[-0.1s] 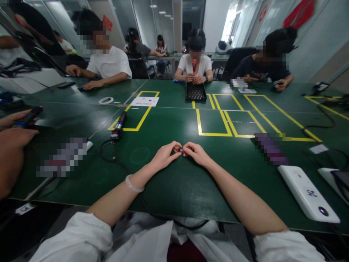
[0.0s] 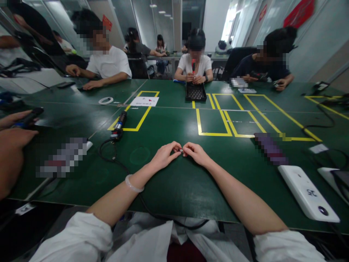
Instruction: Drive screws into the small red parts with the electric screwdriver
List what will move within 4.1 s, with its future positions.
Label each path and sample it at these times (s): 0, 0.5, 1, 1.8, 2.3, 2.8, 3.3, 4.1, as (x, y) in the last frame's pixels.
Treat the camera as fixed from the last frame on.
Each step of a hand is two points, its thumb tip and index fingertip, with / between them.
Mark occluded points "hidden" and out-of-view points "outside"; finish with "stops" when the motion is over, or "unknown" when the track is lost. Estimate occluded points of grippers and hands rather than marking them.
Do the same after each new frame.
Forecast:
black and blue electric screwdriver: (119, 126) (119, 126) (119, 126) (119, 126) (119, 125) (164, 130) (183, 136) (184, 135)
left hand: (181, 153)/(182, 150) (180, 152)/(181, 150) (181, 152)/(181, 150) (144, 131)/(139, 124) (125, 136)/(118, 132) (166, 145)/(162, 134) (182, 154)/(180, 140) (183, 151)/(182, 137)

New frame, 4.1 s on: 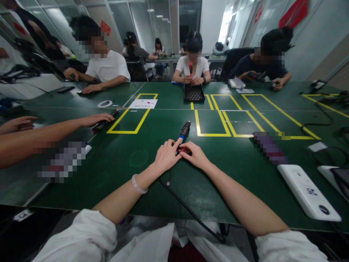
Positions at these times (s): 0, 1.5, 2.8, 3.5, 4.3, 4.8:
black and blue electric screwdriver: (182, 137) (123, 125) (122, 128) (122, 128) (125, 126) (147, 129)
left hand: (182, 153)/(181, 139) (128, 132)/(126, 130) (178, 151)/(180, 149) (179, 151)/(180, 149) (132, 137)/(123, 133) (153, 143)/(148, 133)

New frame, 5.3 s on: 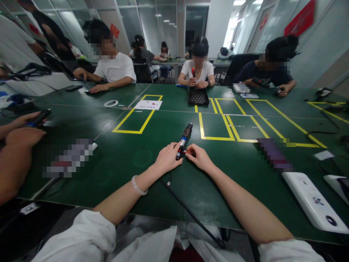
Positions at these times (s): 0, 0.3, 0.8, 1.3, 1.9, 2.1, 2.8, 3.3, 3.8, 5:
black and blue electric screwdriver: (184, 140) (185, 140) (185, 140) (184, 139) (145, 127) (132, 125) stops
left hand: (181, 158)/(182, 143) (182, 158)/(183, 143) (183, 158)/(183, 143) (183, 154)/(182, 141) (147, 137)/(142, 129) (133, 136)/(128, 129) (136, 132)/(134, 131) (182, 155)/(186, 146) (181, 155)/(182, 154) (135, 135)/(127, 128)

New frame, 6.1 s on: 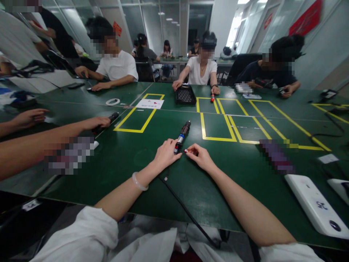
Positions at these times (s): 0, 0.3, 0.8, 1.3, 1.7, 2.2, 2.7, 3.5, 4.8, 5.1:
black and blue electric screwdriver: (182, 138) (188, 140) (188, 139) (160, 128) (135, 125) (133, 125) (132, 126) (132, 126) (131, 126) (138, 126)
left hand: (180, 154)/(179, 141) (184, 158)/(185, 144) (185, 154)/(185, 141) (161, 140)/(157, 130) (136, 134)/(131, 127) (132, 133)/(129, 132) (183, 154)/(187, 149) (184, 156)/(185, 154) (135, 137)/(127, 132) (143, 139)/(137, 133)

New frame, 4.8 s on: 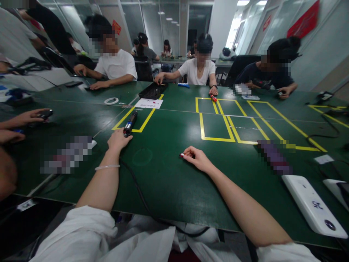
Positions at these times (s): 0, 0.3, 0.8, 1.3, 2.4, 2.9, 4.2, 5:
black and blue electric screwdriver: (130, 125) (136, 126) (172, 135) (185, 143) (170, 133) (134, 125) (131, 125) (131, 125)
left hand: (133, 136)/(126, 131) (142, 138)/(135, 133) (171, 152)/(170, 139) (180, 161)/(183, 146) (169, 145)/(166, 134) (133, 135)/(128, 128) (183, 156)/(189, 145) (183, 154)/(184, 151)

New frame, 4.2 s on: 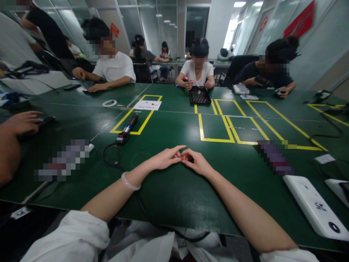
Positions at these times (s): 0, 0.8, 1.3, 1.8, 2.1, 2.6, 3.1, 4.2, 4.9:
black and blue electric screwdriver: (128, 128) (128, 128) (128, 128) (128, 128) (128, 128) (129, 128) (160, 133) (184, 143) (175, 138)
left hand: (182, 159)/(188, 147) (182, 156)/(183, 154) (183, 157)/(184, 153) (182, 155)/(183, 154) (151, 136)/(148, 130) (133, 140)/(127, 135) (161, 147)/(157, 139) (184, 161)/(182, 147) (174, 151)/(173, 139)

